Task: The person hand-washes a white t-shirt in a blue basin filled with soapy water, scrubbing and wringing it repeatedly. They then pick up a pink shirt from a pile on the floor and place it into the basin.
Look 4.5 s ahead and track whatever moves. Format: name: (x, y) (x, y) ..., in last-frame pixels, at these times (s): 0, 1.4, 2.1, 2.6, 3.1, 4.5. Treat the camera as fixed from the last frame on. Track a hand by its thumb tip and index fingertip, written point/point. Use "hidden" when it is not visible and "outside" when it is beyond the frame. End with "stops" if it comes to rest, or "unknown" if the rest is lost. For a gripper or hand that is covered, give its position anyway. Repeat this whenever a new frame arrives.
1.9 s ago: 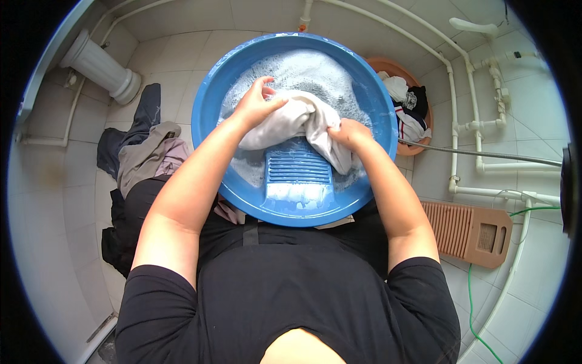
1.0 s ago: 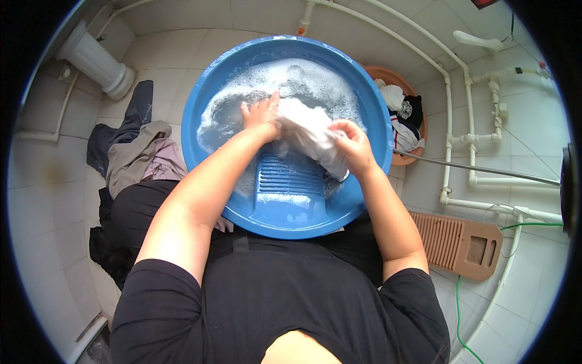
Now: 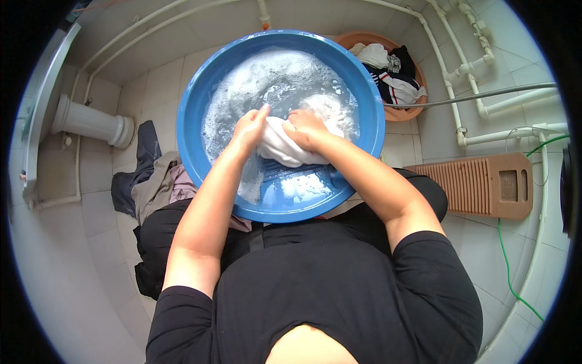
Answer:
white t-shirt: (296, 136) (320, 132) (316, 130) (316, 132) (306, 134) (282, 115)
left hand: (265, 110)/(267, 121) (282, 156)/(277, 150) (271, 132)/(269, 136) (282, 156)/(280, 157) (283, 145)/(274, 138) (276, 140)/(258, 104)
right hand: (279, 130)/(290, 123) (283, 168)/(289, 162) (275, 143)/(283, 140) (283, 175)/(289, 158) (289, 127)/(286, 126) (302, 89)/(309, 84)

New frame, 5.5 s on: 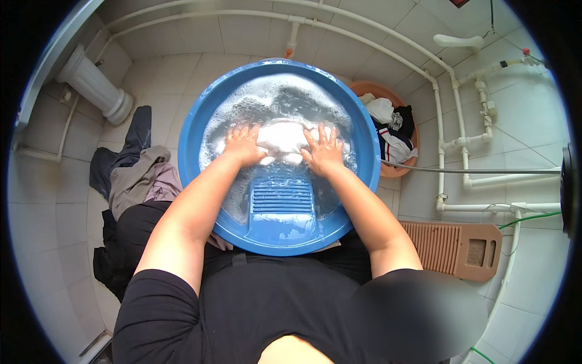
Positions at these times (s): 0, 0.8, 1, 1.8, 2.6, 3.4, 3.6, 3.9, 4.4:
white t-shirt: (283, 141) (294, 112) (314, 124) (285, 168) (284, 167) (285, 187) (282, 194) (280, 192) (282, 185)
left hand: (260, 153)/(255, 123) (288, 96)/(287, 81) (282, 113)/(302, 96) (254, 131)/(280, 123) (255, 142)/(271, 141) (269, 190)/(273, 156) (280, 177)/(276, 168) (269, 167)/(274, 169) (262, 154)/(270, 160)
right hand: (304, 150)/(311, 128) (335, 115)/(320, 128) (323, 122)/(298, 108) (302, 143)/(278, 147) (310, 147)/(311, 150) (303, 172)/(306, 161) (288, 192)/(293, 189) (290, 180)/(296, 187) (295, 167)/(299, 158)

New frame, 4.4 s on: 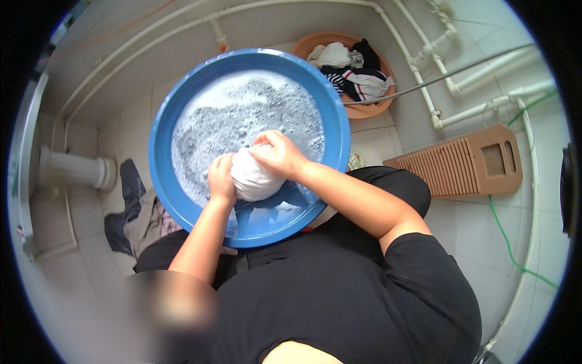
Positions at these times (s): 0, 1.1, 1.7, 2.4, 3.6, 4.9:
white t-shirt: (255, 174) (325, 56) stops
pink shirt: (166, 218) (166, 218) (166, 218) (207, 234) (67, 210) (234, 181)
left hand: (224, 155)/(236, 156) (225, 164)/(236, 160) (105, 265)/(105, 257) (224, 263)/(226, 263) unknown
right hand: (254, 153)/(257, 143) (341, 62)/(333, 63) (223, 165)/(220, 164) (206, 170)/(207, 172) (165, 204)/(158, 189) (281, 150)/(282, 140)

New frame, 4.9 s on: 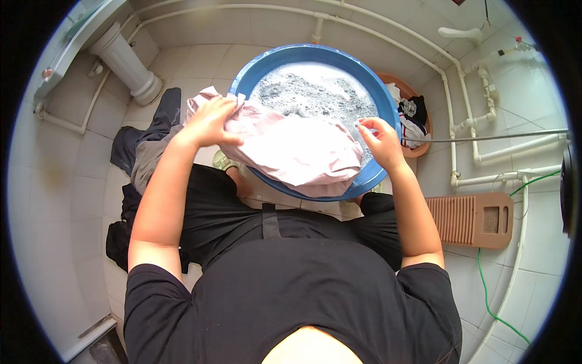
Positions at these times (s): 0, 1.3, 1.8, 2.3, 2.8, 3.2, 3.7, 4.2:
pink shirt: (286, 146) (287, 134) (289, 152) (284, 157) (284, 162) (291, 156) (307, 154) (310, 158)
left hand: (237, 138)/(235, 103) (184, 126)/(184, 117) (228, 138)/(226, 118) (258, 193)/(269, 184) (256, 202)/(261, 192) (235, 139)/(229, 118) (247, 151)/(249, 123) (245, 151)/(243, 144)
right hand: (359, 130)/(361, 125) (372, 177)/(370, 165) (356, 210)/(356, 200) (340, 178)/(342, 165) (344, 187)/(344, 180) (356, 147)/(361, 133) (409, 140)/(403, 139) (407, 154)/(409, 150)

